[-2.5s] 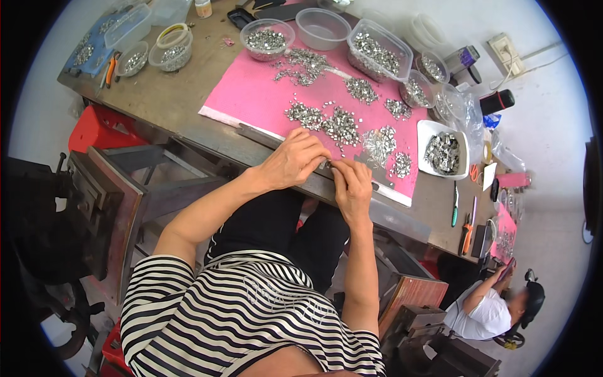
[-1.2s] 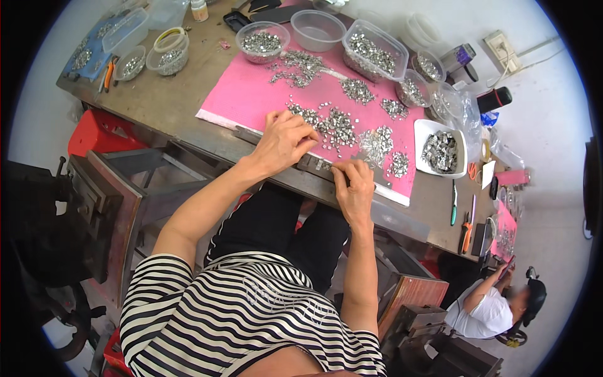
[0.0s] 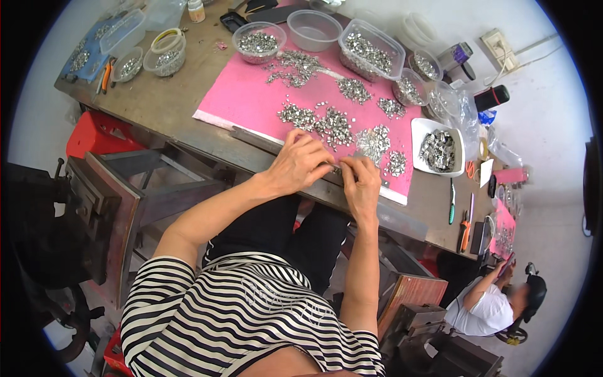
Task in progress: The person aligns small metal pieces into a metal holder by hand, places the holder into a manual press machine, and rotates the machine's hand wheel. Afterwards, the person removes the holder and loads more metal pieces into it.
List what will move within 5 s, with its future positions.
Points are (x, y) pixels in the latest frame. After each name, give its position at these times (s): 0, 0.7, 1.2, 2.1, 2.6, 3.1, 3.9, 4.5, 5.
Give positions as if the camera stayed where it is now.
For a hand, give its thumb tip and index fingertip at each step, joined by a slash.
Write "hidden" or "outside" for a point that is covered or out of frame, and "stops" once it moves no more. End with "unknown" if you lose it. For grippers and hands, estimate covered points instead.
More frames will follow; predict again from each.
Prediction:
left hand: (328, 166)/(327, 160) (320, 141)/(319, 138) (336, 172)/(333, 165) (333, 174)/(335, 167) (335, 175)/(336, 168) (335, 174)/(337, 168) (338, 173)/(336, 168) (334, 166)/(333, 161) (334, 169)/(333, 162)
right hand: (343, 163)/(344, 158) (340, 143)/(343, 141) (347, 172)/(351, 169) (350, 145)/(351, 142) (354, 162)/(357, 160) (348, 177)/(350, 173) (356, 148)/(356, 143) (350, 146)/(353, 145) (352, 177)/(356, 175)

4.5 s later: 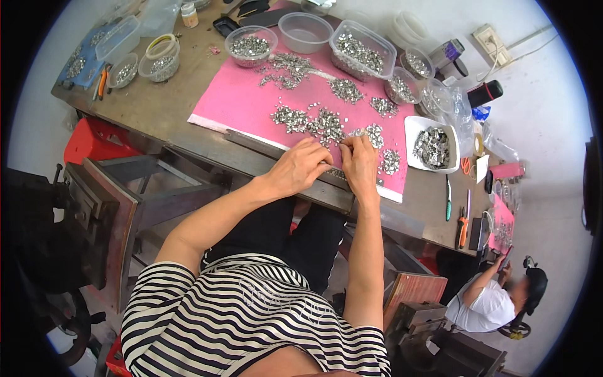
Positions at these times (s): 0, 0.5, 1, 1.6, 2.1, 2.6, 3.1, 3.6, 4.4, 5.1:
slotted metal holder: (334, 176) (333, 177) (326, 172) (325, 171) (325, 172) (320, 170) (317, 168) (356, 188) (336, 175) (336, 175)
left hand: (328, 166)/(326, 161) (327, 169)/(326, 162) (316, 161)/(315, 157) (315, 158)/(314, 156) (313, 159)/(313, 156) (269, 153)/(265, 139) (238, 150)/(238, 131) (333, 185)/(343, 169) (338, 149)/(340, 143) (351, 106)/(352, 102)
right hand: (343, 146)/(346, 145) (346, 177)/(349, 174) (341, 153)/(343, 149) (341, 148)/(343, 145) (350, 166)/(351, 165) (350, 176)/(351, 174) (337, 172)/(347, 166) (362, 191)/(370, 182) (383, 120)/(387, 122) (385, 126)/(386, 127)

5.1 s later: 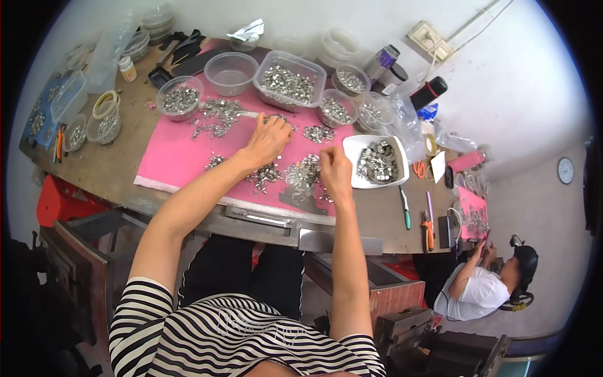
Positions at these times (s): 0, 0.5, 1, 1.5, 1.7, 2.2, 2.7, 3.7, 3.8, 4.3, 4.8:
slotted metal holder: (258, 219) (258, 219) (258, 219) (258, 219) (258, 219) (258, 219) (258, 219) (258, 219) (258, 219) (274, 228) (276, 227)
left hand: (287, 138)/(287, 134) (289, 137)/(289, 135) (289, 176)/(289, 173) (277, 193)/(279, 190) (271, 196)/(273, 195) (272, 196)/(270, 193) (272, 194)/(269, 192) (272, 198)/(270, 195) (272, 197)/(271, 195) (274, 216)/(274, 214) (276, 217)/(276, 213)
right hand: (323, 152)/(325, 152) (298, 215)/(298, 213) (291, 217)/(293, 216) (299, 197)/(297, 193) (290, 186)/(290, 183) (293, 212)/(295, 209) (288, 218)/(289, 215) (288, 132)/(291, 133) (288, 133)/(292, 133) (293, 190)/(298, 188) (287, 191)/(292, 190)

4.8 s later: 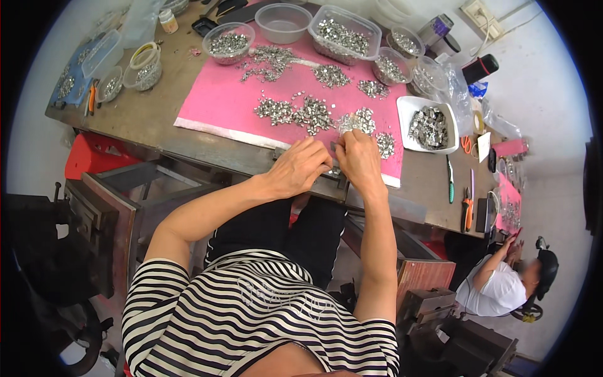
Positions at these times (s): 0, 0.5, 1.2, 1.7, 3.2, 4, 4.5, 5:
slotted metal holder: (330, 173) (331, 173) (322, 170) (317, 169) (315, 169) (327, 172) (327, 173) (333, 172)
left hand: (325, 169)/(325, 164) (330, 176)/(326, 168) (311, 172)/(319, 157) (312, 172)/(320, 155) (338, 146)/(343, 143) (318, 163)/(317, 158) (323, 166)/(322, 161) (325, 166)/(323, 162)
right hand: (338, 144)/(343, 144) (336, 142)/(341, 141) (339, 161)/(341, 159) (332, 170)/(333, 167) (365, 158)/(365, 153) (345, 166)/(347, 165) (338, 169)/(341, 168) (347, 171)/(348, 166)

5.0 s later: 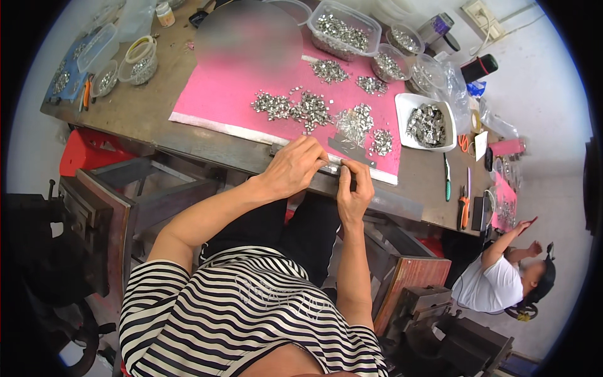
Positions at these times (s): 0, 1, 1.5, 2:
slotted metal holder: (329, 168) (311, 162) (307, 159) (305, 157)

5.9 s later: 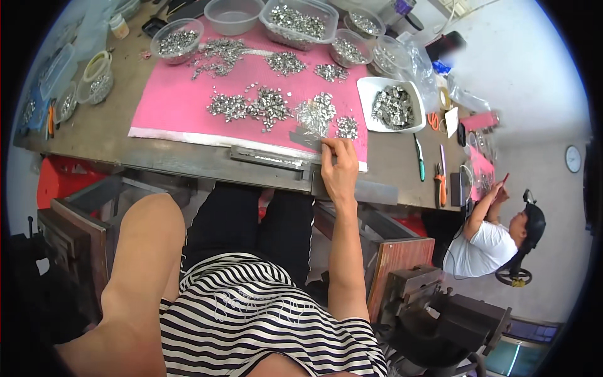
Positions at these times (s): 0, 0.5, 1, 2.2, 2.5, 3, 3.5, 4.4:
right hand: (327, 147)/(326, 142) (323, 141)/(324, 137) (306, 155)/(309, 152) (306, 157)/(307, 152) (319, 147)/(319, 145) (320, 148)/(320, 146) (321, 147)/(320, 143) (275, 136)/(274, 132)

